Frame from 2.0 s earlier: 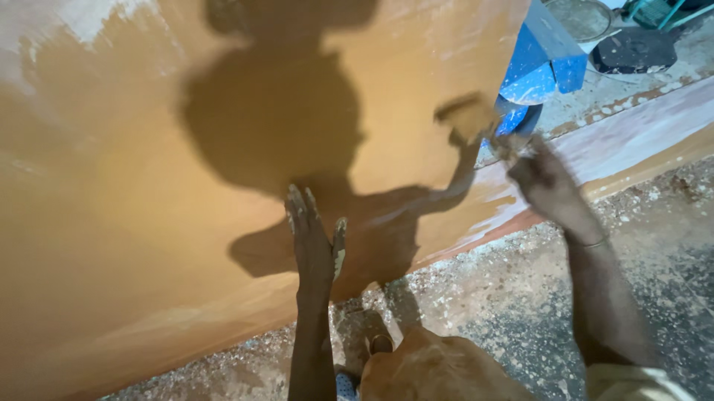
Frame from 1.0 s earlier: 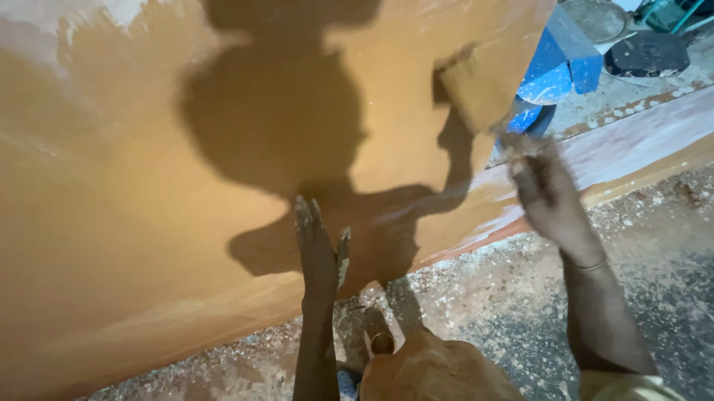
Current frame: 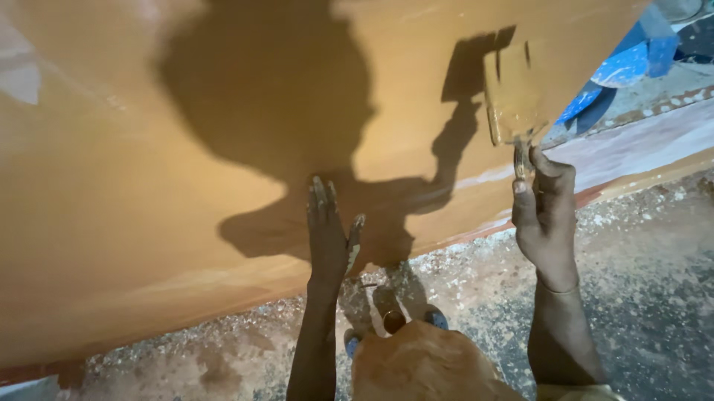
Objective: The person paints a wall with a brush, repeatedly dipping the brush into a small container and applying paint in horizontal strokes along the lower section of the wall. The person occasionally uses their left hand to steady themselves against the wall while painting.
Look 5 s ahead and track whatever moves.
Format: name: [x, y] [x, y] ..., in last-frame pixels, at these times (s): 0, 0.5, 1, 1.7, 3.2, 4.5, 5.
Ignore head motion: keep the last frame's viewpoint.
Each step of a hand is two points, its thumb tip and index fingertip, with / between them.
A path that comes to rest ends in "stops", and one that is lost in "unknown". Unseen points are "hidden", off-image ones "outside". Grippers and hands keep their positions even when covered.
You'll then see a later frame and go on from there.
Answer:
wide paintbrush: [517, 117] [445, 240] [491, 149] [444, 188] [405, 242] [407, 171] [419, 265]
left hand: [362, 214]/[328, 183] [359, 214]/[328, 181] [355, 213]/[323, 181] [354, 217]/[323, 183] [353, 216]/[318, 183] [342, 223]/[308, 191] [359, 242]/[326, 209]
right hand: [517, 188]/[525, 165] [445, 251]/[450, 240] [487, 214]/[494, 190] [457, 228]/[461, 212] [413, 263]/[411, 249] [430, 248]/[433, 215] [427, 291]/[430, 274]

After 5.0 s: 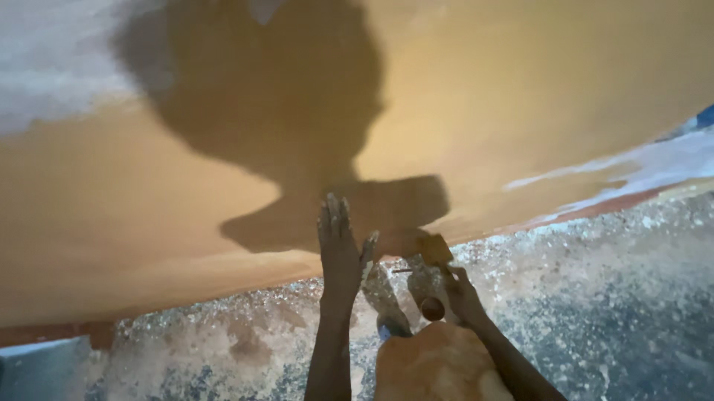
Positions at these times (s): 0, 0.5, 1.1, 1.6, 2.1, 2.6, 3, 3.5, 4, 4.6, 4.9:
wide paintbrush: [437, 255] [473, 281] [532, 319] [566, 282] [499, 253] [491, 288] [528, 322] [641, 393] outside outside outside
small orange paint container: [432, 309] [432, 309] [432, 309] [432, 309] [432, 309] [482, 271] [523, 315] [625, 381] outside outside outside
left hand: [376, 232]/[342, 200] [448, 272]/[432, 229] [510, 321]/[505, 282] [529, 304]/[516, 272] [483, 256]/[469, 242] [474, 269]/[467, 263] [505, 310]/[501, 299] [607, 369]/[607, 350] outside outside outside
right hand: [446, 281]/[448, 264] [478, 320]/[486, 300] [533, 366]/[542, 344] [576, 328]/[585, 308] [511, 269]/[508, 259] [504, 301]/[501, 293] [543, 338]/[536, 325] outside outside outside outside

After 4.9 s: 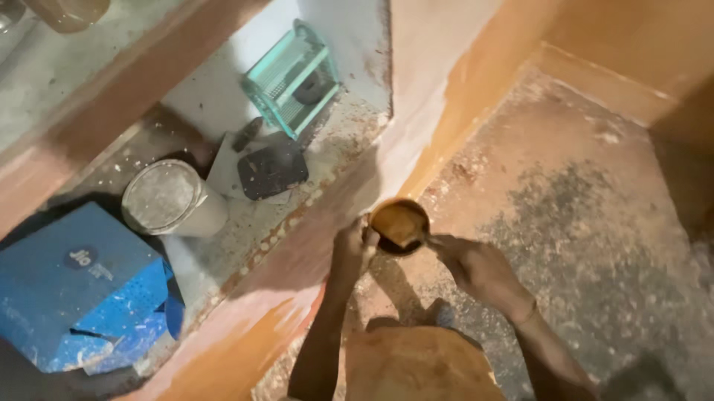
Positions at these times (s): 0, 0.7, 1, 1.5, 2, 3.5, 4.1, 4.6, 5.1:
wide paintbrush: [404, 228] [432, 57] [456, 54] outside [448, 56] [461, 68] [529, 25] [429, 114] outside
small orange paint container: [398, 225] [374, 84] [369, 81] stops
left hand: [371, 226]/[369, 219] [354, 107]/[344, 106] [364, 98]/[345, 101] [439, 52]/[408, 49] [419, 63]/[387, 63] [446, 39]/[413, 42] [438, 45]/[409, 48] [439, 47]/[407, 52] [433, 48]/[403, 54]
right hand: [437, 257]/[421, 237] [479, 70]/[458, 64] [507, 62]/[489, 58] [514, 42]/[512, 32] [490, 66]/[475, 63] [479, 92]/[472, 92] [531, 51]/[528, 39] [462, 120]/[450, 113] [537, 24]/[538, 16]

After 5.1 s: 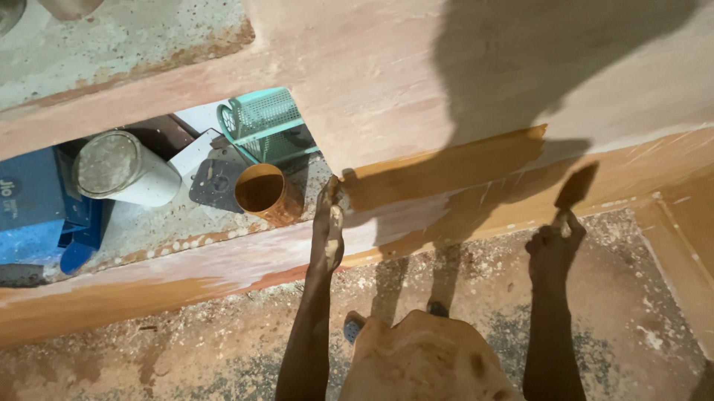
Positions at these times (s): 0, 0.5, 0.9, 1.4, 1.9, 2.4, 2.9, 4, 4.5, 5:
wide paintbrush: [572, 194] [365, 207] [599, 173] [369, 207] [627, 165] [363, 207] [669, 152] [418, 92] [384, 248] [462, 85]
left hand: [329, 207]/[333, 179] [315, 215]/[313, 169] [339, 206]/[330, 174] [276, 198]/[285, 163] [339, 214]/[333, 190] [317, 205]/[323, 171] [335, 210]/[329, 189] [322, 228]/[320, 186] [320, 227]/[317, 189] [335, 225]/[330, 195]
right hand: [546, 222]/[560, 211] [406, 255]/[401, 241] [565, 216]/[574, 197] [406, 257]/[400, 236] [601, 214]/[610, 192] [414, 254]/[408, 240] [637, 205]/[643, 184] [448, 224]/[442, 178] [401, 273]/[390, 253] [479, 231]/[477, 165]

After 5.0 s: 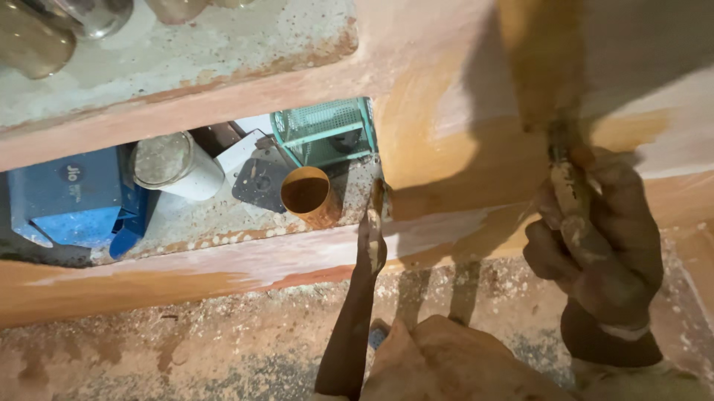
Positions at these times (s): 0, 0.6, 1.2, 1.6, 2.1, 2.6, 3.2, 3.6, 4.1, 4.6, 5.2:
wide paintbrush: [551, 95] [428, 237] [475, 102] [433, 230] [556, 56] [459, 244] [538, 115] [490, 238] [603, 138] [596, 221] [396, 238]
left hand: [378, 224]/[373, 195] [370, 221]/[367, 193] [371, 221]/[368, 187] [369, 228]/[362, 199] [366, 220]/[363, 191] [368, 232]/[360, 197] [363, 216]/[356, 187] [353, 219]/[348, 188] [350, 207]/[346, 182] [346, 215]/[340, 196] [322, 238]/[318, 216]
right hand: [554, 236]/[560, 171] [439, 259]/[434, 251] [484, 213]/[481, 174] [445, 264]/[438, 243] [569, 187]/[563, 154] [461, 273]/[459, 256] [526, 212]/[527, 184] [498, 267]/[499, 248] [590, 210]/[597, 192] [584, 251]/[580, 257] [424, 279]/[420, 261]

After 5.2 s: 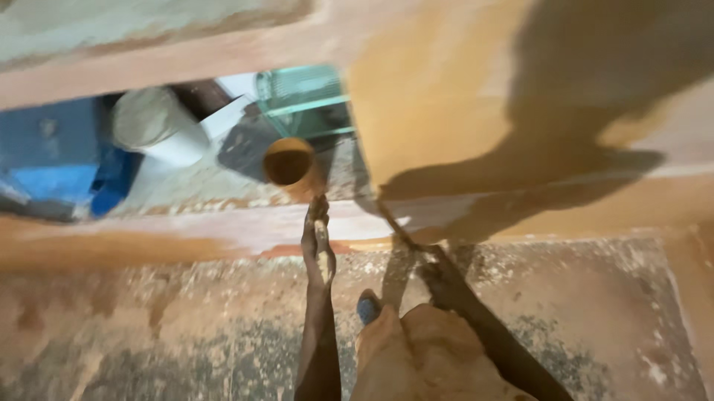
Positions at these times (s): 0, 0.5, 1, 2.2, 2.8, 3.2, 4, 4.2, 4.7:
wide paintbrush: [396, 226] [298, 172] hidden [690, 179] [593, 195] [711, 193] [674, 217] [628, 201] [587, 210]
left hand: [318, 223]/[315, 198] [280, 220]/[262, 199] [267, 219]/[249, 194] [361, 190]/[344, 159] [366, 182]/[344, 158] [372, 173]/[345, 147] [369, 177]/[351, 152] [368, 174]/[349, 150] [362, 175]/[349, 151]
right hand: [421, 270]/[418, 251] [350, 183]/[327, 171] [307, 177]/[314, 180] [667, 251]/[663, 237] [596, 239]/[600, 216] [668, 234]/[680, 221] [653, 249]/[663, 236] [614, 246]/[625, 236] [590, 240]/[594, 222]

